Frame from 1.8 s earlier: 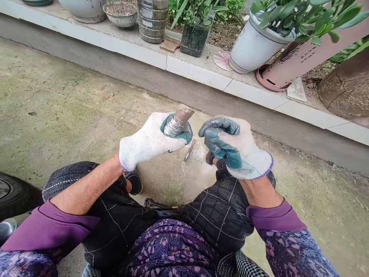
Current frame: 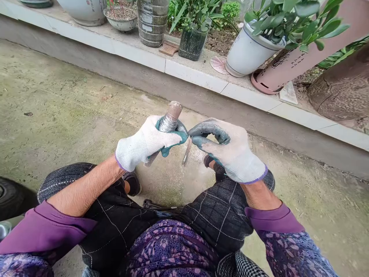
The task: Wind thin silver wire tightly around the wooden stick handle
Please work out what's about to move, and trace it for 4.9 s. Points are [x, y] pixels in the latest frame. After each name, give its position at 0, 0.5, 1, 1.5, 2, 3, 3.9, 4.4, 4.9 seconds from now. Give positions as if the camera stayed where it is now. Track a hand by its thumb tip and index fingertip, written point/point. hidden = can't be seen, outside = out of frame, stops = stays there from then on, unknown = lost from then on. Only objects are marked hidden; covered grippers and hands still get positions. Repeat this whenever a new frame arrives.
wooden stick wrapped with silver wire: [167, 126] [167, 127] [162, 128] [166, 128] [168, 132] [163, 128] [169, 112] [171, 117] [180, 113]
left hand: [183, 139]/[182, 138] [184, 138]/[183, 136] [184, 135]/[180, 132] [185, 139]/[185, 136] [186, 144]/[185, 139] [186, 136]/[183, 133] [191, 122]/[182, 120] [194, 128]/[188, 123] [201, 123]/[197, 119]
right hand: [191, 139]/[189, 137] [193, 139]/[190, 137] [205, 130]/[205, 132] [194, 140]/[190, 143] [196, 143]/[191, 144] [193, 140]/[192, 139] [186, 129]/[190, 128] [196, 132]/[193, 128] [205, 128]/[199, 124]

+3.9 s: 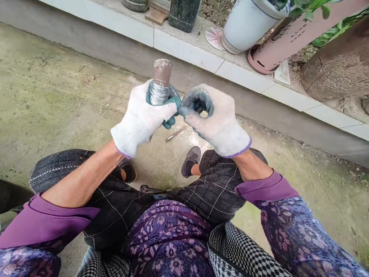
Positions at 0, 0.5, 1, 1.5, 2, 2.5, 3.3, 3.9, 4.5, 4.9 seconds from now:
wooden stick wrapped with silver wire: [159, 92] [163, 98] [173, 94] [184, 98] [178, 96] [160, 100] [167, 103] [168, 105] [161, 98] [162, 97]
left hand: [185, 104]/[175, 102] [188, 110]/[181, 105] [196, 105]/[191, 100] [206, 110]/[202, 105] [200, 116]/[197, 105] [185, 111]/[181, 105] [183, 114]/[181, 110] [189, 117]/[187, 114] [187, 108]/[183, 106] [186, 108]/[183, 107]
right hand: [180, 113]/[184, 111] [191, 115]/[188, 110] [200, 110]/[194, 105] [209, 109]/[211, 108] [214, 91]/[212, 99] [192, 115]/[188, 103] [200, 115]/[193, 117] [198, 114]/[190, 110] [198, 115]/[188, 115] [205, 108]/[195, 112]

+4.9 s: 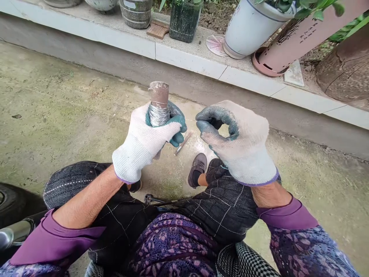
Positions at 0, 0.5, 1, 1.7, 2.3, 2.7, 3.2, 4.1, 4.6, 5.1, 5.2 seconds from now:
wooden stick wrapped with silver wire: [158, 115] [156, 114] [160, 117] [165, 120] [165, 130] [175, 144] [188, 188] [212, 220] [166, 230] [179, 222] outside
short piece of thin silver wire: hidden hidden hidden hidden hidden hidden hidden [223, 175] [173, 189] [179, 191] [179, 192]
left hand: [183, 124]/[180, 123] [182, 117]/[175, 114] [188, 116]/[178, 116] [187, 131]/[184, 112] [182, 145]/[185, 118] [187, 157]/[189, 126] [195, 187]/[190, 154] [196, 189]/[188, 170] [170, 210]/[164, 191] [172, 216]/[155, 189] [151, 222]/[130, 199]
right hand: [204, 123]/[194, 127] [191, 136]/[189, 131] [186, 136]/[182, 133] [186, 135]/[180, 118] [188, 142]/[177, 132] [192, 148]/[185, 145] [194, 168]/[190, 165] [234, 177]/[226, 170] [181, 186]/[184, 180] [189, 190]/[191, 187] [187, 193]/[189, 188]

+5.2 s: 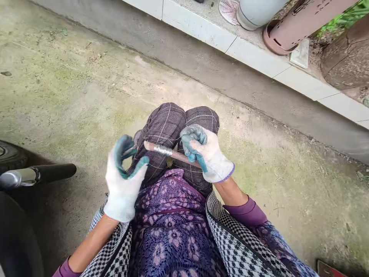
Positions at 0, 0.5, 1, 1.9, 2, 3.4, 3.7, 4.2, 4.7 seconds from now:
short piece of thin silver wire: [174, 139] hidden hidden [163, 154] [162, 154] [166, 158] [169, 159] [168, 156] [168, 164]
left hand: [148, 162]/[130, 143] [171, 155]/[170, 151] [161, 161]/[163, 154] [162, 154]/[162, 142] [159, 162]/[159, 144] [160, 162]/[161, 160] [165, 164]/[163, 167] [162, 167]/[165, 154] [162, 174]/[158, 180]
right hand: [181, 139]/[183, 137] [167, 145]/[169, 143] [163, 150]/[167, 149] [168, 155]/[167, 151] [167, 154]/[167, 150] [167, 159]/[168, 158] [172, 162]/[172, 159] [172, 158]/[173, 156] [173, 162]/[173, 159]

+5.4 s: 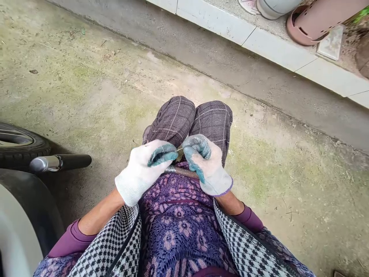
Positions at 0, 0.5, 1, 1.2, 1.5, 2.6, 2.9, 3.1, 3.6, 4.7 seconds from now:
short piece of thin silver wire: [180, 148] [178, 149] [181, 152] hidden hidden [183, 148] [178, 153] [171, 158] [170, 145] [177, 156]
left hand: [172, 157]/[173, 154] [177, 157]/[174, 159] [177, 158]/[178, 160] [178, 160]/[177, 160] [180, 158]/[181, 159] [172, 160]/[174, 159] [167, 160]/[169, 160] [162, 164]/[162, 167] [162, 153]/[159, 155] [167, 162]/[169, 160]
right hand: [183, 150]/[185, 149] [180, 152]/[177, 144] [187, 154]/[177, 147] [179, 158]/[171, 152] [186, 154]/[180, 155] [186, 151]/[182, 139] [186, 154]/[183, 150] [181, 153]/[172, 152] [175, 152]/[172, 151] [182, 143]/[180, 146]

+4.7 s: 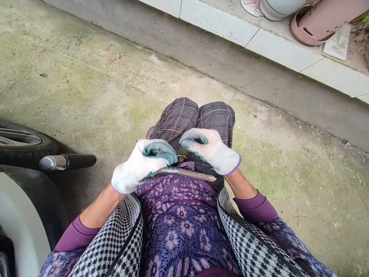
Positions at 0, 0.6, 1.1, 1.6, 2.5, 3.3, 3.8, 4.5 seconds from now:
short piece of thin silver wire: [180, 155] [176, 151] [176, 146] [180, 150] hidden [180, 154] [184, 148] hidden
left hand: [171, 162]/[172, 159] [170, 154]/[172, 153] [163, 150]/[167, 138] [172, 155]/[177, 148] [171, 156]/[176, 147] [176, 163]/[170, 167] [177, 161]/[178, 164] [178, 163]/[176, 167]
right hand: [186, 143]/[183, 146] [185, 152]/[178, 152] [187, 148]/[182, 148] [187, 153]/[181, 151] [186, 157]/[181, 156] [187, 155]/[183, 157] [191, 144]/[187, 142] [186, 160]/[181, 160]

